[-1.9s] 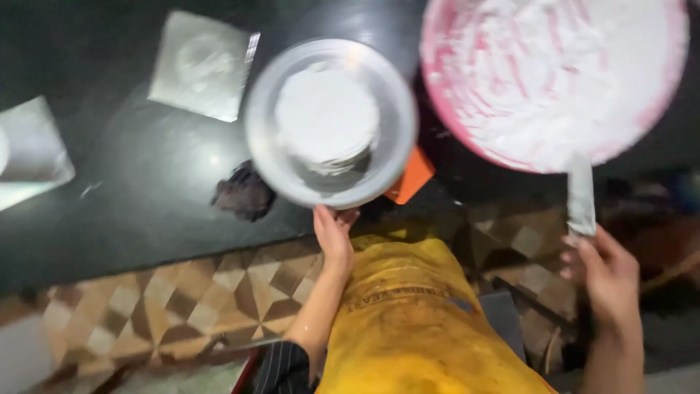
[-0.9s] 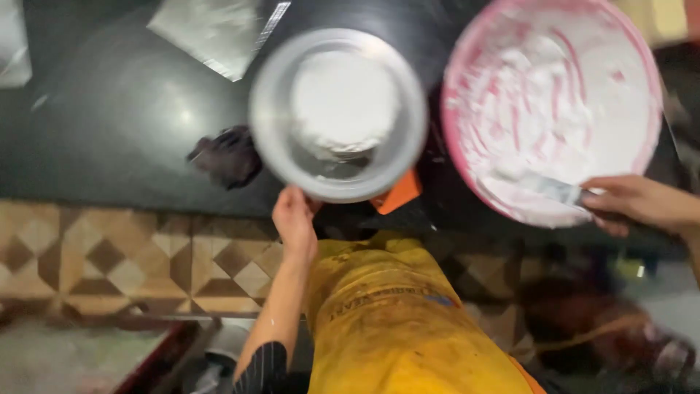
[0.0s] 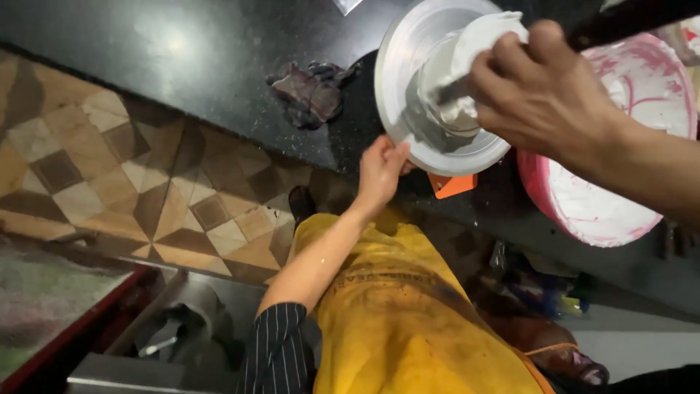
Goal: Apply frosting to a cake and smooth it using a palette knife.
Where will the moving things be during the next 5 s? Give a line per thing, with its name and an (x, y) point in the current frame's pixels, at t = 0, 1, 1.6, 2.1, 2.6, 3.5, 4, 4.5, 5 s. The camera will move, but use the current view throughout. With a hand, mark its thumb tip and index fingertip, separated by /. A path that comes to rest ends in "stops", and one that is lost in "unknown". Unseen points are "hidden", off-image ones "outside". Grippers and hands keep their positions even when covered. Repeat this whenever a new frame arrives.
round metal cake turntable: (451, 85) (447, 90) (451, 87) (455, 90) (455, 87) (454, 90) (453, 85) (437, 91) (456, 94)
wide white frosted cake: (472, 72) (459, 85) (470, 78) (473, 82) (476, 79) (473, 85) (471, 73) (439, 78) (455, 87)
long palette knife with dark handle: (536, 55) (527, 66) (515, 75) (519, 86) (518, 86) (534, 89) (623, 129) (555, 274) (530, 232)
left hand: (405, 144)/(407, 149) (375, 114)/(375, 114) (408, 140)/(407, 140) (352, 107)/(356, 103) (404, 139)/(402, 137) (377, 110)/(379, 109) (355, 65)/(359, 64) (368, 43)/(366, 41) (406, 134)/(409, 141)
right hand: (510, 104)/(516, 97) (507, 117)/(513, 112) (508, 116)/(514, 102) (506, 125)/(514, 111) (510, 126)/(517, 112) (516, 139)/(522, 124) (568, 170)/(560, 158) (536, 285)/(560, 271) (522, 227)/(526, 216)

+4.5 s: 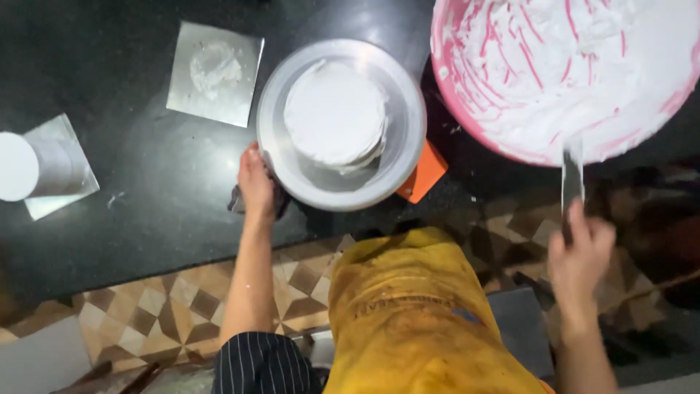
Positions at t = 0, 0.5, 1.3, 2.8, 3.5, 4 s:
round metal cake turntable: (341, 125) (356, 117) (342, 107) (348, 122) stops
wide white frosted cake: (335, 115) (350, 114) (343, 116) (334, 134) (350, 127) (358, 131)
long palette knife with dark handle: (573, 213) (520, 183) (446, 139) (517, 239) (405, 194) (387, 192)
left hand: (255, 145)/(260, 138) (334, 180)/(345, 180) (427, 209)/(446, 173) (322, 187)/(339, 194) (385, 237)/(404, 205) (370, 239)/(390, 206)
right hand: (559, 234)/(577, 208) (508, 183)/(509, 168) (443, 138)/(446, 118) (503, 252)/(519, 228) (410, 222)/(405, 182) (392, 217)/(384, 173)

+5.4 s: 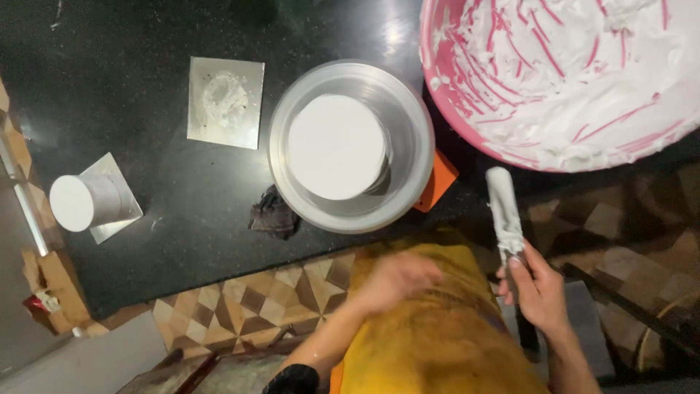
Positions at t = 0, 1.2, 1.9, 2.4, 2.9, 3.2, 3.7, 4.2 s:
round metal cake turntable: (351, 147) (340, 128) (343, 129) (355, 153) (374, 145) (364, 184) (462, 135) (421, 125)
wide white frosted cake: (338, 147) (337, 140) (336, 139) (340, 147) (361, 138) (351, 175) (439, 137) (395, 134)
long palette knife with dark handle: (514, 260) (418, 205) (434, 217) (562, 219) (534, 203) (507, 135) (435, 256) (385, 224)
left hand: (394, 261)/(411, 250) (393, 222)/(400, 181) (374, 232)/(379, 204) (275, 110)/(282, 123) (442, 282)/(460, 272) (481, 275)/(529, 275) (439, 345)/(455, 335) (388, 300)/(384, 269)
right hand: (513, 263)/(514, 233) (421, 211)/(425, 174) (442, 219)/(445, 184) (563, 222)/(551, 230) (534, 213)/(524, 221) (521, 133)/(506, 151) (437, 241)/(420, 243) (391, 225)/(375, 232)

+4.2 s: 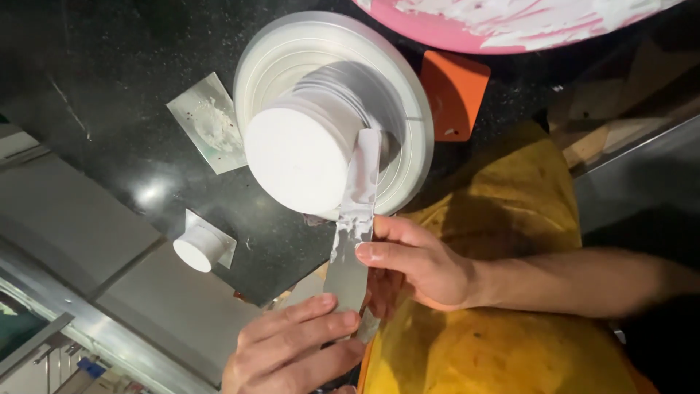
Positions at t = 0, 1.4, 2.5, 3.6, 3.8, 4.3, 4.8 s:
round metal cake turntable: (334, 115) (327, 117) (295, 135) (302, 145) (304, 139) (308, 136) (311, 139)
wide white frosted cake: (306, 151) (300, 151) (279, 131) (294, 133) (297, 126) (306, 128) (304, 136)
long palette knife with dark handle: (349, 263) (354, 261) (576, 258) (201, 343) (199, 345) (201, 348) hidden
left hand: (360, 381)/(348, 342) (351, 352)/(354, 351) (335, 200)/(340, 188) (312, 198)/(321, 186) (323, 195)/(331, 185) (332, 190)/(341, 191) (305, 201)/(311, 195)
right hand: (365, 248)/(354, 259) (369, 264)/(347, 256) (623, 182)/(602, 167) (263, 283)/(249, 273) (270, 280)/(262, 273) (270, 279)/(261, 273) (275, 276)/(268, 274)

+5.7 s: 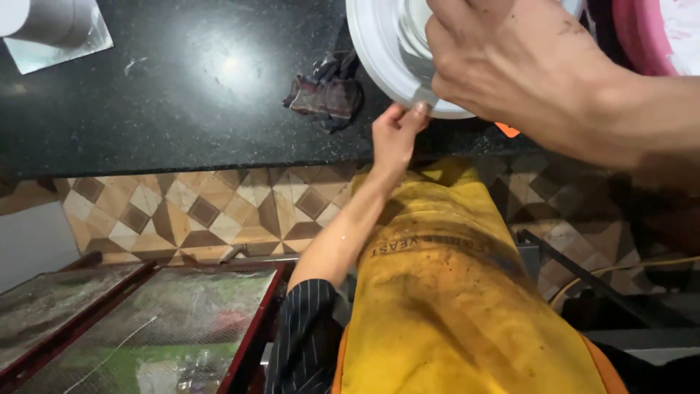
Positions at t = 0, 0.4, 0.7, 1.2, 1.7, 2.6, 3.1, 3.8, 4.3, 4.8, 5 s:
round metal cake turntable: (464, 16) (463, 21) (464, 19) (460, 18) (460, 1) (437, 27) (442, 26) (433, 31) (438, 31) (431, 27) (430, 31)
wide white frosted cake: (459, 9) (459, 14) (462, 15) (461, 9) outside (425, 14) (420, 18) (410, 28) (407, 30) (396, 25) (396, 24)
long palette knife with dark handle: hidden hidden hidden outside (619, 19) (657, 35) (657, 35) hidden hidden hidden hidden
orange plastic scraper: (509, 127) (509, 127) (509, 127) (509, 127) (509, 127) (509, 127) (517, 143) (566, 50) (523, 64) (501, 71) (495, 74)
left hand: (405, 92)/(407, 90) (401, 91)/(400, 88) (389, 90)/(389, 83) (400, 86)/(401, 90) (379, 91)/(395, 87) (326, 93)/(344, 93) (372, 96)/(377, 92) (390, 131)/(405, 135) (379, 113)/(393, 119) (421, 161)/(422, 170) (380, 120)/(392, 128)
right hand: (508, 57)/(514, 55) (513, 56)/(520, 48) (514, 60)/(526, 55) (523, 71)/(529, 47) unknown

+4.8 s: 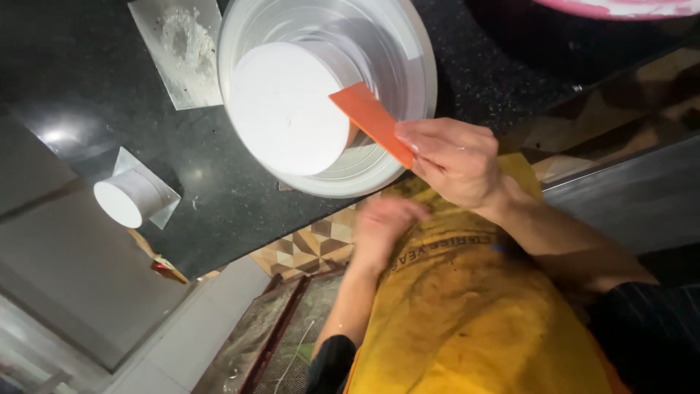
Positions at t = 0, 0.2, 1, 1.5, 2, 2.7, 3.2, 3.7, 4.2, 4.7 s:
wide white frosted cake: (294, 107) (292, 108) (287, 111) (284, 112) (284, 113) stops
orange plastic scraper: (374, 124) (369, 133) (364, 139) (359, 140) (361, 144) (361, 144) (363, 143) (358, 142) stops
left hand: (380, 203)/(390, 205) (324, 192)/(342, 187) (313, 192)/(336, 194) (380, 199)/(388, 201) (369, 203)/(387, 199) (358, 198)/(378, 198) (323, 187)/(343, 184) (389, 203)/(403, 209) (358, 197)/(372, 196) (334, 195)/(350, 190)
right hand: (409, 144)/(404, 130) (412, 154)/(406, 141) (410, 161)/(404, 147) (408, 163)/(402, 146) (406, 165)/(399, 148) (407, 165)/(399, 149) (409, 165)/(402, 148) (405, 166)/(395, 146) (406, 169)/(398, 150) (404, 172)/(396, 154)

